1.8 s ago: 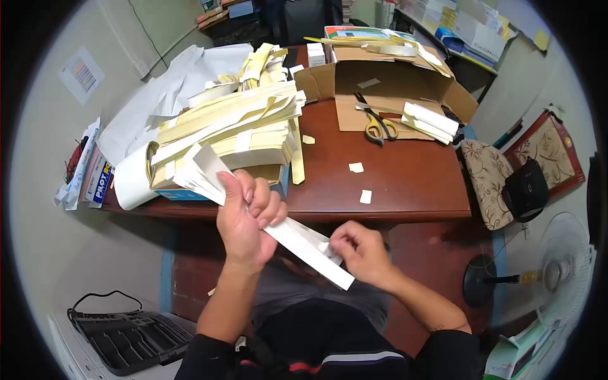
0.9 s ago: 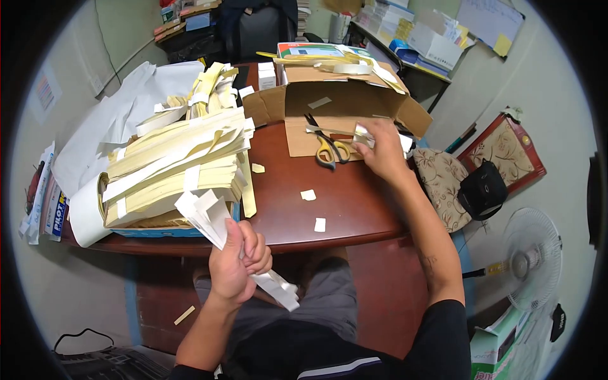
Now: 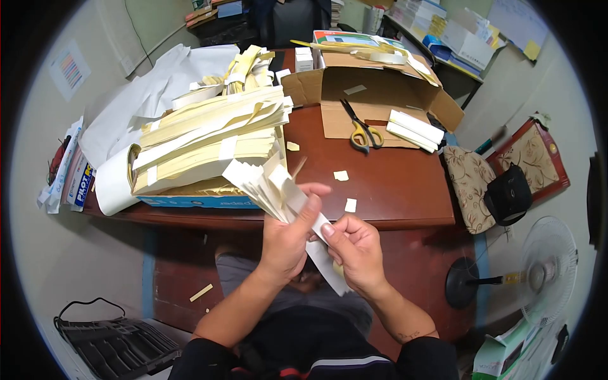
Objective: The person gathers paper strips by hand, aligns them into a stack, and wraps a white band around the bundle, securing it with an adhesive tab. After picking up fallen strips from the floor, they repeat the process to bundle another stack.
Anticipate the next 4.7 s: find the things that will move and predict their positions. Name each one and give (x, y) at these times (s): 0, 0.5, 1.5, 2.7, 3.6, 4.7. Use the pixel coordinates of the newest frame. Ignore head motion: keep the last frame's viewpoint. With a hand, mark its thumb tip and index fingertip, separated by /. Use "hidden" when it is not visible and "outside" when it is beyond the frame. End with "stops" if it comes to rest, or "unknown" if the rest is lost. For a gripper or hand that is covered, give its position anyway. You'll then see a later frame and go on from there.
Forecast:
bundle of long paper strips: (296, 228) (269, 231) (288, 238) (109, 197) (163, 224) (184, 205)
folded white paper sheets: (415, 130) (415, 130) (438, 115) hidden hidden hidden
handful of loose paper strips: (214, 123) (214, 123) (214, 123) (214, 123) (214, 123) (209, 139)
left hand: (298, 189)/(322, 191) (228, 180)/(253, 218) (295, 187)/(302, 200) (104, 146)/(106, 156) (168, 224)/(161, 199) (181, 204)/(179, 196)
right hand: (324, 226)/(324, 238) (328, 247)/(335, 248) (432, 130)/(438, 113) (385, 155)/(395, 146) (259, 120)/(269, 80) (206, 147)/(199, 119)

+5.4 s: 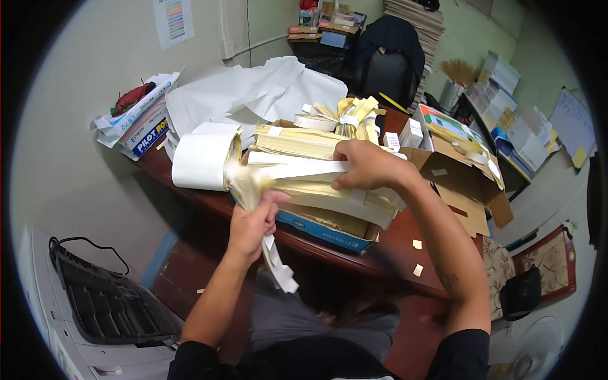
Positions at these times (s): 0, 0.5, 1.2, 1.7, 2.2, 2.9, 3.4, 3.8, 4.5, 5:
bundle of long paper strips: (263, 231) (270, 239) (270, 235) (292, 248) (363, 274) (393, 284) (385, 279) (385, 288) (392, 288) (410, 275)
handful of loose paper strips: (318, 174) (323, 168) (338, 148) (361, 138) (369, 270) hidden hidden hidden hidden hidden
single white and yellow paper strip: hidden hidden hidden hidden (391, 261) (364, 322) (401, 306) (435, 282) (400, 283) hidden
left hand: (270, 190)/(283, 201) (248, 186)/(274, 188) (252, 187)/(262, 193) (280, 205)/(289, 200) (376, 268)/(382, 242) (408, 270)/(404, 260) (408, 270)/(398, 271) (407, 270)/(399, 263) (415, 277)/(409, 268) (442, 281)/(429, 281)
right hand: (337, 186)/(340, 165) (337, 185)/(338, 164) (348, 155)/(344, 153) (388, 160)/(368, 153) (387, 311)/(376, 298) (394, 311)/(400, 279) (429, 303)/(428, 282) (428, 300)/(405, 313) (397, 311)/(401, 298) (389, 311)/(413, 271)

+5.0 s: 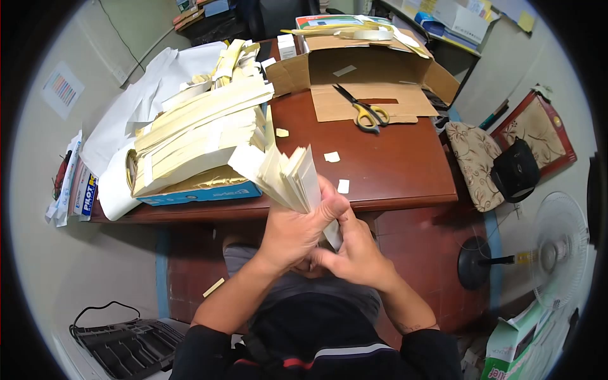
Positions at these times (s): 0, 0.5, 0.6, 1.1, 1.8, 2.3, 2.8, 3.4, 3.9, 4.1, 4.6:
bundle of long paper strips: (304, 201) (335, 216) (337, 215) (348, 188) (374, 165) (376, 166) (378, 165) (362, 165) (371, 165) (374, 167) (365, 152)
left hand: (340, 196)/(330, 200) (347, 186)/(353, 192) (355, 200)/(354, 195) (367, 171)/(358, 148) (379, 179)/(369, 165) (365, 177)/(361, 161) (364, 177)/(364, 157) (365, 178)/(367, 154) (363, 176)/(367, 155) (365, 179)/(366, 157) (334, 170)/(325, 152)
right hand: (307, 252)/(322, 193) (315, 256)/(314, 250) (314, 254)/(313, 248) (367, 240)/(367, 215) (405, 173)/(400, 155) (438, 184)/(444, 179) (424, 195)/(444, 165) (426, 173)/(422, 168) (411, 171)/(421, 128) (388, 177)/(392, 144) (422, 163)/(423, 151)

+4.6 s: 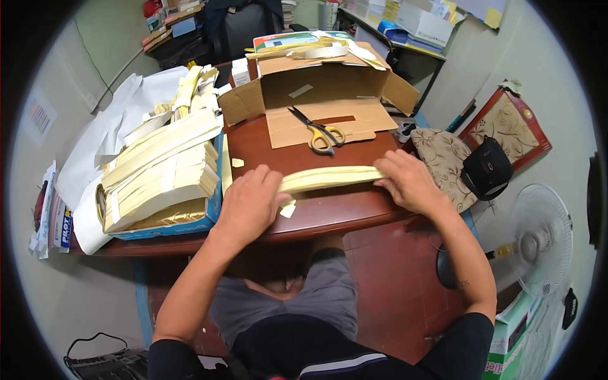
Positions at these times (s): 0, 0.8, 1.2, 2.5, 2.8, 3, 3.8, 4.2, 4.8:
bundle of long paper strips: (318, 178) (324, 179) (331, 177) (325, 180) (326, 179) (327, 177) (330, 176) (318, 177) (309, 177)
left hand: (288, 198)/(278, 181) (294, 203)/(278, 173) (286, 200)/(280, 184) (275, 199)/(273, 183) (275, 195)/(268, 167) (280, 198)/(273, 166) (276, 198)/(268, 169) (280, 200)/(267, 157) (255, 242)/(247, 205)
right hand: (379, 182)/(379, 169) (373, 196)/(384, 169) (386, 187)/(394, 173) (384, 186)/(384, 172) (385, 185)/(383, 168) (380, 187)/(381, 168) (386, 190)/(386, 167) (386, 200)/(384, 154) (385, 204)/(382, 151)

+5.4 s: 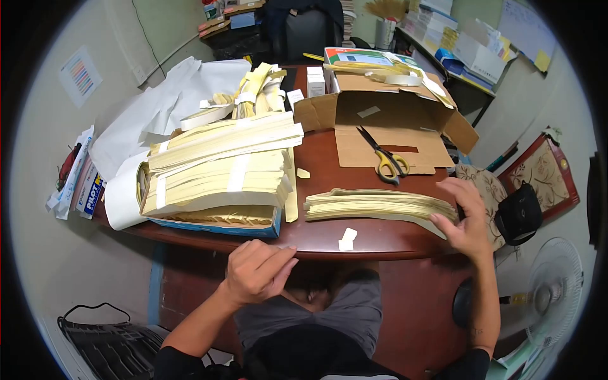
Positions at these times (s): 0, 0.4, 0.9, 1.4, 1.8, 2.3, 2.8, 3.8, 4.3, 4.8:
paper band strip: (291, 195) (291, 195) (291, 195) (289, 178) (299, 156) (353, 88) (391, 153) (370, 169) stops
small folded banded strip bundle: (209, 112) (209, 112) (209, 112) (209, 112) (209, 112) (209, 112) (209, 112) (209, 112) (204, 103) (211, 97)
left hand: (290, 260)/(292, 248) (292, 264)/(290, 263) (282, 253)/(277, 241) (273, 235)/(261, 237) (264, 237)/(251, 241) (267, 240)/(255, 242) (347, 212)/(342, 181) (314, 262)/(311, 260) (307, 271)/(308, 262) (309, 281)/(313, 263)
right hand: (431, 222)/(440, 186) (297, 230)/(295, 223) (322, 199)/(324, 192) (291, 226)/(294, 221) (323, 170)/(322, 163) (418, 72)/(411, 70) (459, 129)/(450, 126) (283, 76)/(282, 69) (217, 105)/(198, 101) (230, 92)/(210, 93)

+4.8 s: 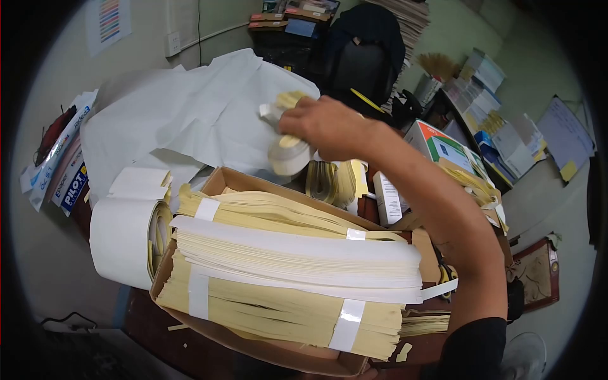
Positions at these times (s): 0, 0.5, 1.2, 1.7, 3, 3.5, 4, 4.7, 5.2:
small folded banded strip bundle: (288, 138) (287, 151) stops
large folded banded strip bundle: (330, 176) (328, 159) (333, 137) (327, 149) stops
neat stack of paper strips: (297, 258) (297, 258) (297, 258) (297, 258) (317, 233) (309, 230) (299, 282) (293, 278) (304, 308)
left hand: outside/(374, 374) outside/(374, 373) (371, 379)/(378, 370) (371, 378)/(375, 371) (243, 254)/(260, 211) (251, 270)/(262, 217) (222, 304)/(238, 268) (208, 293)/(196, 254) (230, 335)/(232, 304)
right hand: (319, 144)/(290, 132) (335, 173)/(310, 155) (343, 76)/(329, 64) (335, 198)/(329, 160) (397, 260)/(390, 212) (385, 249)/(388, 229) (376, 311)/(380, 284) (379, 305)/(390, 276) (409, 324)/(412, 321)

